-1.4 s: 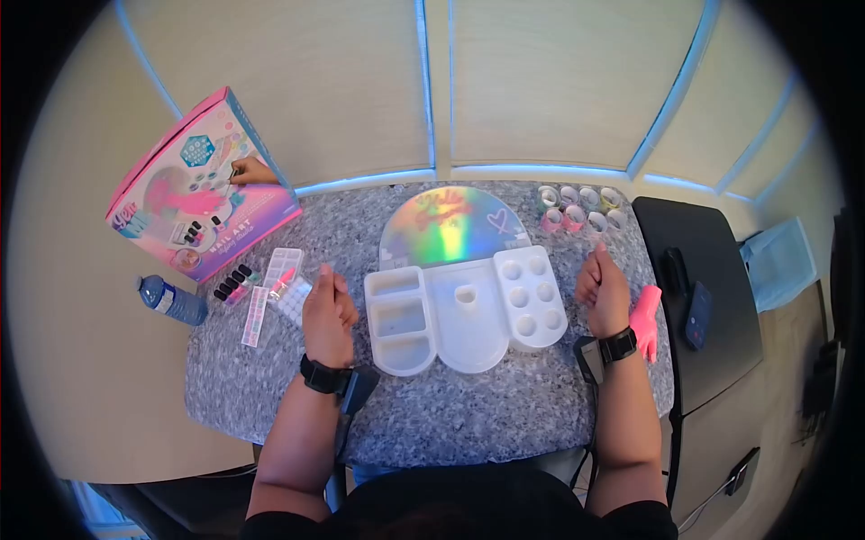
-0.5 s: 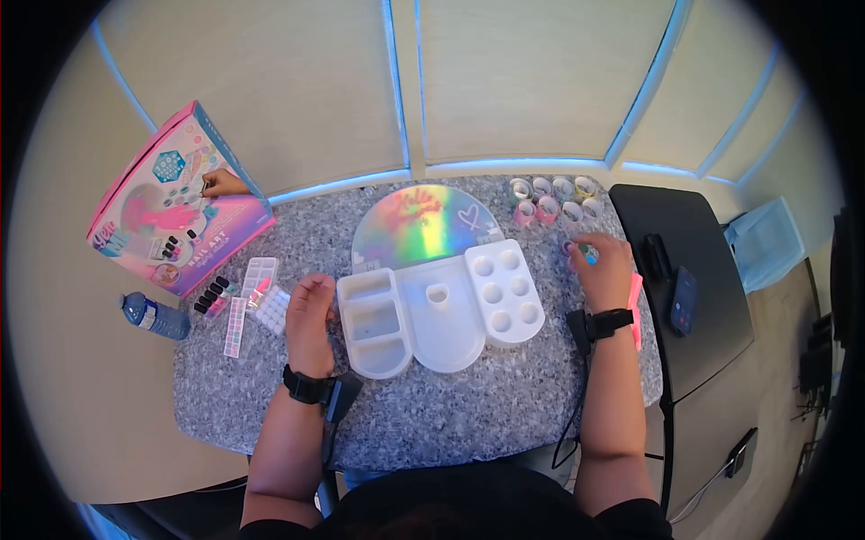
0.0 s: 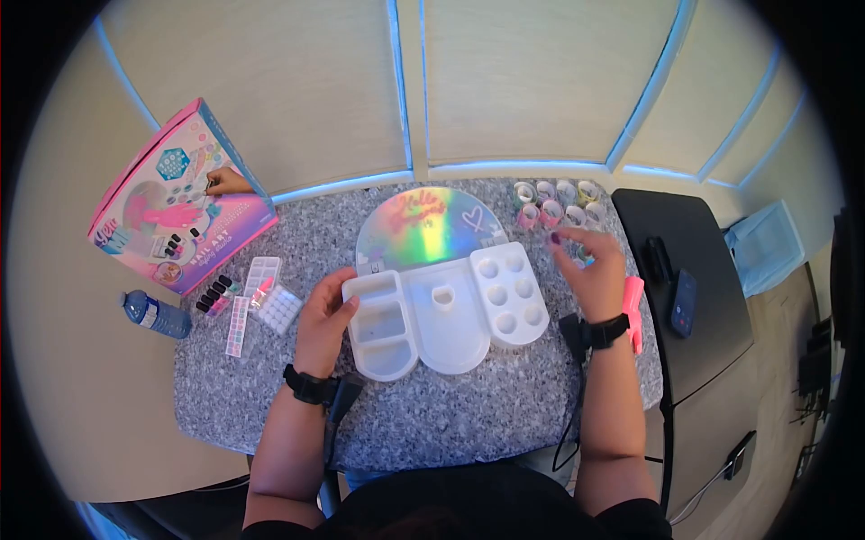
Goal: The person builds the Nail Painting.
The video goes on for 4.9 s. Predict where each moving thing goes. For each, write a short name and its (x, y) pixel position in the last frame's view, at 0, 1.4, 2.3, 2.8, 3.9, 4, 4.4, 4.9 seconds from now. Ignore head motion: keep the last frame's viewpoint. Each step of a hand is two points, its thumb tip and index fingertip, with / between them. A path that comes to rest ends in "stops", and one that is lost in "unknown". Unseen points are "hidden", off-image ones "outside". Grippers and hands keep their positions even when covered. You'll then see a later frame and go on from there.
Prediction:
purple glitter pot: (556, 238) (492, 270) stops
green glitter pot: (587, 251) (582, 231) (520, 265) stops
pink glitter pot: (576, 266) (576, 266) (576, 266) (575, 266) (502, 296) stops
blue glitter pot: (591, 265) (591, 265) (591, 265) (591, 265) (591, 265) (591, 264) (589, 261) (530, 291)
right hand: (559, 245)/(563, 232) (576, 241)/(584, 227) (526, 273)/(522, 254) (578, 269)/(574, 252) (509, 307)/(503, 287) (542, 280)/(541, 257) (585, 266)/(592, 251) (534, 298)/(537, 271)

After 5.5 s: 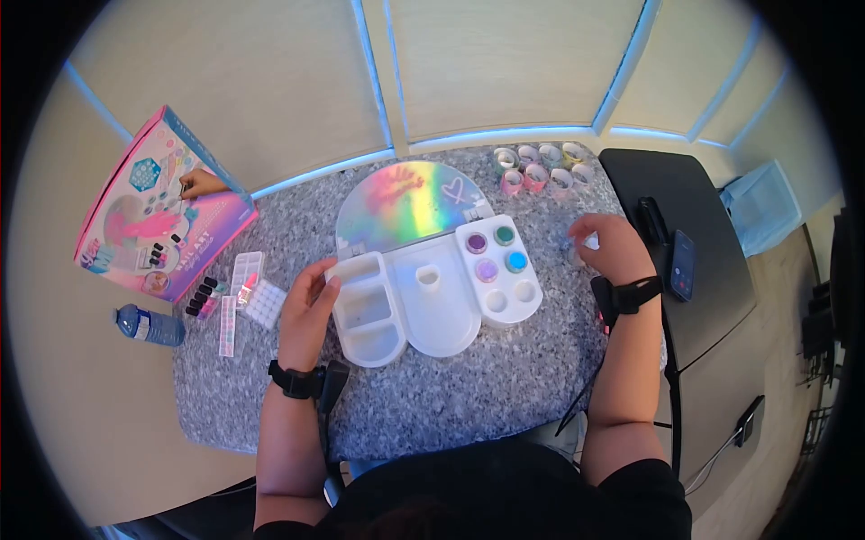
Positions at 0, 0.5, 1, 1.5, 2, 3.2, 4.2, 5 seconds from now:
silver glitter pot: (577, 256) (570, 282) (502, 302) (479, 300) stops
white glitter pot: (592, 243) (592, 243) (592, 243) (592, 243) (540, 279) (519, 289) hidden hidden
light blue nail polish bottle: (195, 312) (195, 312) (195, 312) (195, 312) (195, 312) (195, 312) (196, 308) (320, 319)
left hand: (335, 275)/(333, 257) (334, 275)/(336, 258) (338, 277)/(336, 258) (345, 277)/(341, 258) (347, 281)/(341, 263) (293, 266)/(280, 242) (196, 308)/(188, 305) (323, 325)/(311, 313)
right hand: (581, 256)/(577, 234) (572, 292)/(577, 273) (511, 308)/(505, 291) (585, 240)/(589, 226) (551, 283)/(551, 260) (524, 299)/(524, 280) (502, 295)/(497, 249) (479, 337)/(443, 277)

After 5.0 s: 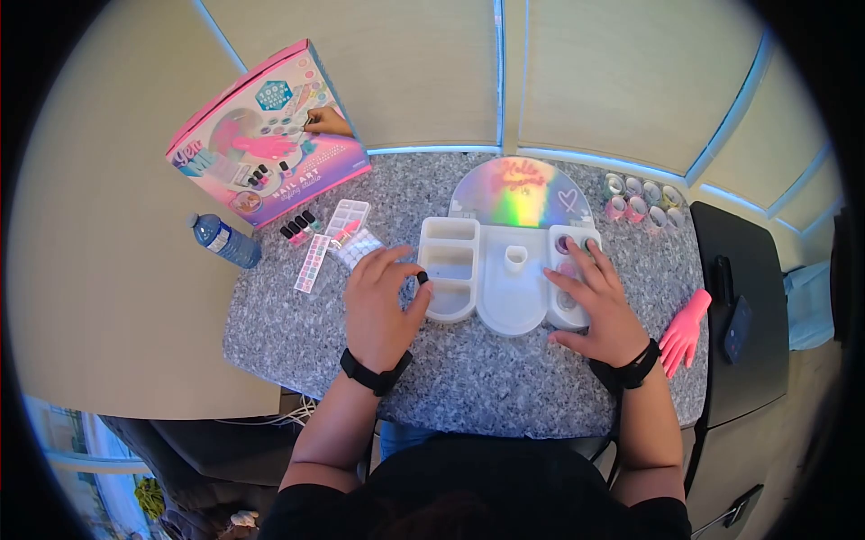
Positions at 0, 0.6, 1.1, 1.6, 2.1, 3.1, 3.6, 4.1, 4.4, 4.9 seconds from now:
pink nail polish bottle: (291, 236) (291, 236) (291, 234) (391, 261) (446, 285) (440, 289) stops
purple nail polish bottle: (297, 231) (297, 231) (297, 231) (297, 231) (297, 231) (296, 233) (458, 293) (449, 287) stops
left hand: (424, 285)/(417, 270) (427, 298)/(416, 272) (291, 238)/(271, 225) (388, 269)/(382, 253) (442, 293)/(440, 281) (300, 241)/(283, 227) (458, 300)/(450, 291) (447, 295)/(444, 283) (441, 297)/(437, 281) (389, 248)/(372, 216)

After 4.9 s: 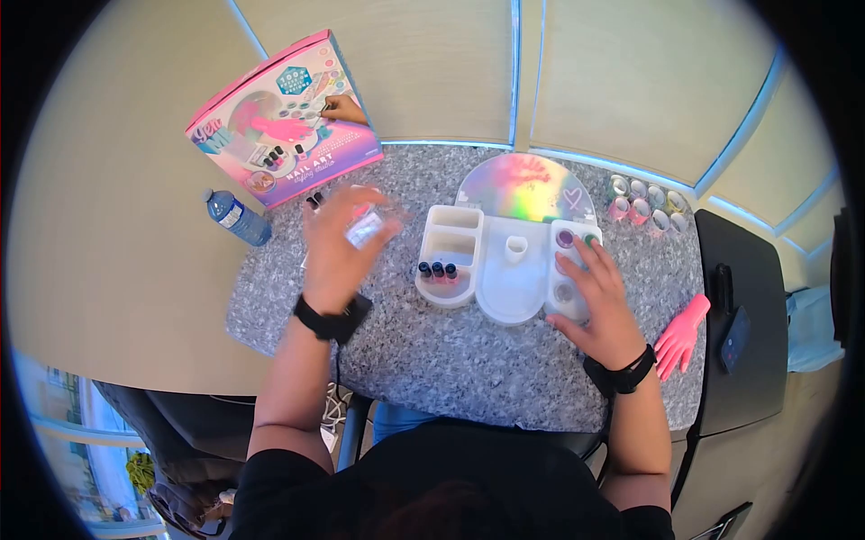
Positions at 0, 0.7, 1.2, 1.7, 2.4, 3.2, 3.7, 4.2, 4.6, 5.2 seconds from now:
pale nail polish bottle: (312, 204) (307, 202) (462, 276) stops
green nail polish bottle: (320, 197) (320, 197) (320, 197) (320, 197) (312, 211) (306, 222) (408, 274) (444, 289) stops
left hand: (395, 230)/(380, 198) (323, 206)/(310, 192) (460, 285)/(460, 270) (460, 283)/(458, 266) (329, 197)/(323, 193) (304, 227)/(299, 214) (391, 269)/(398, 257) (435, 292)/(443, 279) (428, 212)/(415, 189) (429, 215)/(425, 200)

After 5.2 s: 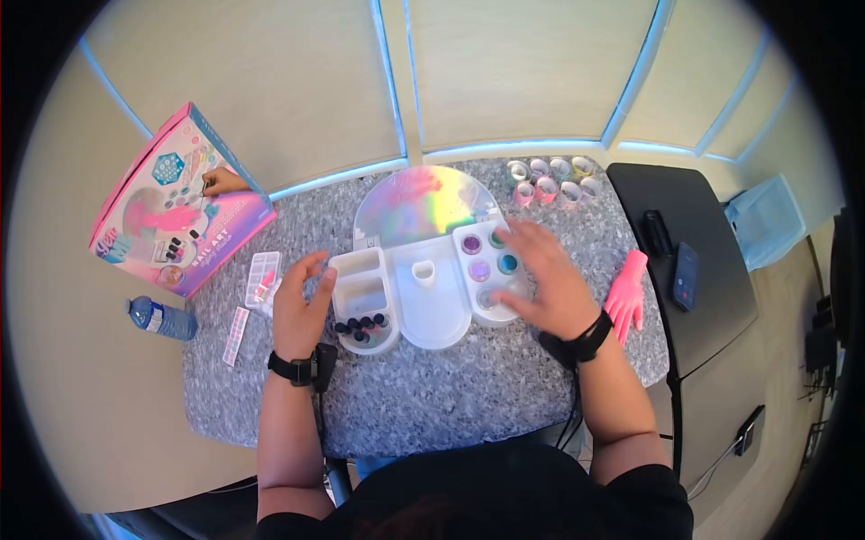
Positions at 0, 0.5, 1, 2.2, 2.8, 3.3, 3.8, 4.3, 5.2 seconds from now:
silver nail foil roll: (518, 170) (518, 170) (513, 177) (465, 384) (465, 384) (465, 384) (465, 384) (464, 382) (453, 376)
lilac nail foil roll: (539, 167) hidden hidden (479, 347) (459, 402) (463, 396) (460, 389) (461, 398) (453, 378)
left hand: (329, 267)/(322, 252) (303, 256)/(303, 249) (302, 256)/(305, 249) (447, 373)/(458, 354) (452, 412)/(442, 393) (439, 401)/(436, 390) (429, 390)/(428, 391) (445, 404)/(451, 402) (450, 402)/(454, 376)
right hand: (498, 292)/(497, 235) (524, 182)/(525, 167) (519, 172)/(523, 172) (499, 368)/(484, 355) (481, 411)/(472, 399) (494, 406)/(489, 396) (496, 406)/(489, 397) (489, 403)/(486, 396) (480, 408)/(478, 391)

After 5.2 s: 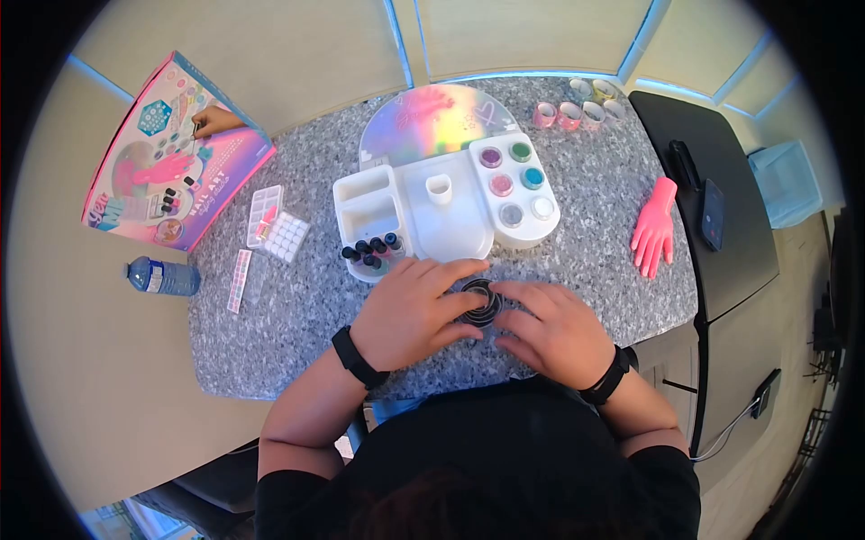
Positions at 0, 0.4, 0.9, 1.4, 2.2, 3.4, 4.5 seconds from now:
silver nail foil roll: (477, 302) (483, 298) (483, 308) (483, 308) (483, 308) (483, 308) (496, 307)
lilac nail foil roll: (477, 305) (483, 298) (483, 308) (483, 308) (483, 308) (483, 308) (496, 307)
light blue nail foil roll: (580, 89) (580, 89) (577, 93) (562, 135) (535, 327) (492, 318) (500, 310)
gold nail foil roll: (603, 90) (603, 90) (596, 105) (588, 122) (576, 277) stops
left hand: (473, 334)/(477, 303) (460, 328)/(471, 307) (447, 291)/(454, 279) (447, 289)/(455, 279) (490, 351)/(514, 317) (466, 325)/(464, 311) (478, 324)/(484, 307)
right hand: (506, 341)/(504, 320) (541, 276)/(534, 235) (584, 85)/(585, 84) (604, 142)/(588, 135) (539, 338)/(539, 330) (519, 338)/(520, 326) (528, 334)/(533, 324)

